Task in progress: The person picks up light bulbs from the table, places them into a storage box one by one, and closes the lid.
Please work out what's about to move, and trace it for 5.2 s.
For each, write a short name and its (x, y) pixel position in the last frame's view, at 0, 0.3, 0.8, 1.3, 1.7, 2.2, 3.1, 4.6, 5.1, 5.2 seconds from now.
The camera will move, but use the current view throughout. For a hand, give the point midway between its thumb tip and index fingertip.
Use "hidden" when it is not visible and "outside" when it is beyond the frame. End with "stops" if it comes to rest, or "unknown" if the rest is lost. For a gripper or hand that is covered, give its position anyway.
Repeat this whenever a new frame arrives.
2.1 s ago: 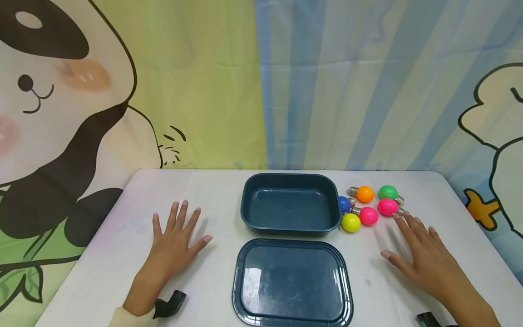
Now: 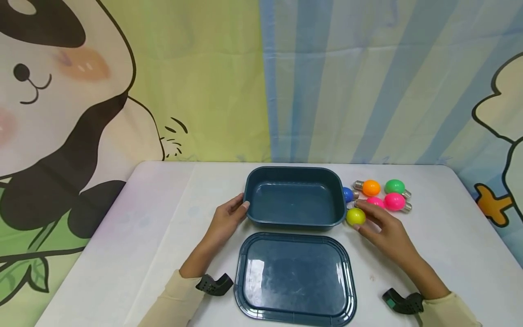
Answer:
yellow light bulb: (355, 217) (355, 217) (357, 218) (367, 208) (361, 197) (338, 188) (301, 178) (279, 180) (274, 184) (274, 184)
right hand: (356, 216) (355, 216) (355, 218) (365, 208) (358, 197) (337, 186) (298, 176) (276, 179) (270, 183) (270, 184)

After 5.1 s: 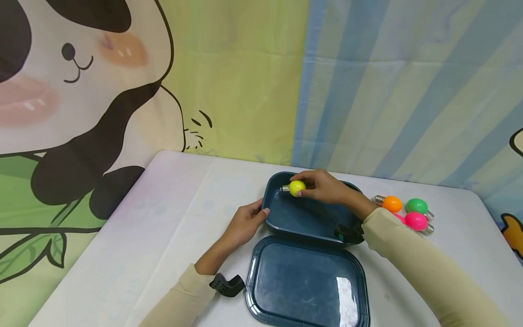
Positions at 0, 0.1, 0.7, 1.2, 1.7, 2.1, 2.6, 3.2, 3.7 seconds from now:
right hand: (292, 187) (291, 188) (286, 191) (286, 195) (286, 193) (290, 189) (294, 186) (302, 184) (311, 176)

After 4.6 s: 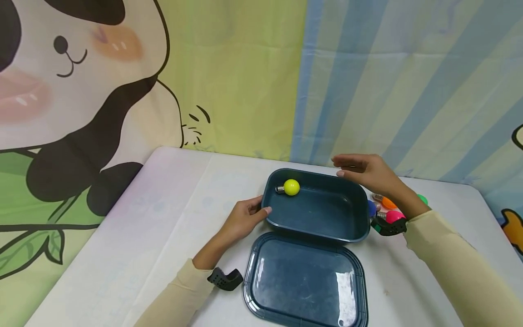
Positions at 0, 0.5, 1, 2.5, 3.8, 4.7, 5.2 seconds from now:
blue light bulb: (372, 209) (372, 209) (372, 209) (371, 209) (373, 198) (376, 190) (372, 186)
right hand: (335, 166) (355, 170) (363, 182) (367, 207) (371, 198) (376, 188) (371, 184)

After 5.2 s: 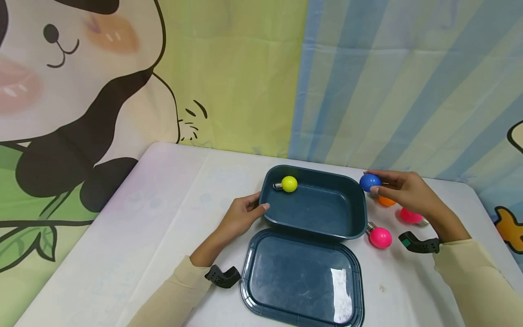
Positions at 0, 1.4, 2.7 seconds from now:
blue light bulb: (370, 183) (349, 181) (325, 182)
right hand: (369, 182) (345, 180) (322, 181)

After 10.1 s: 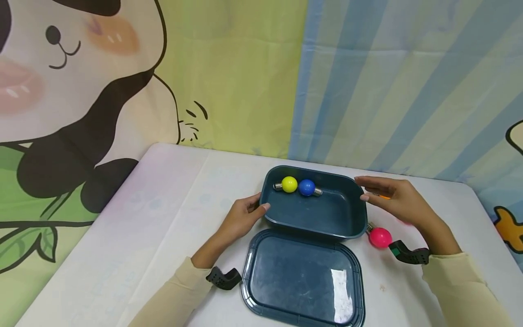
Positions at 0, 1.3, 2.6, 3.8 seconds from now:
right hand: (360, 189) (377, 206) (385, 229) (376, 235)

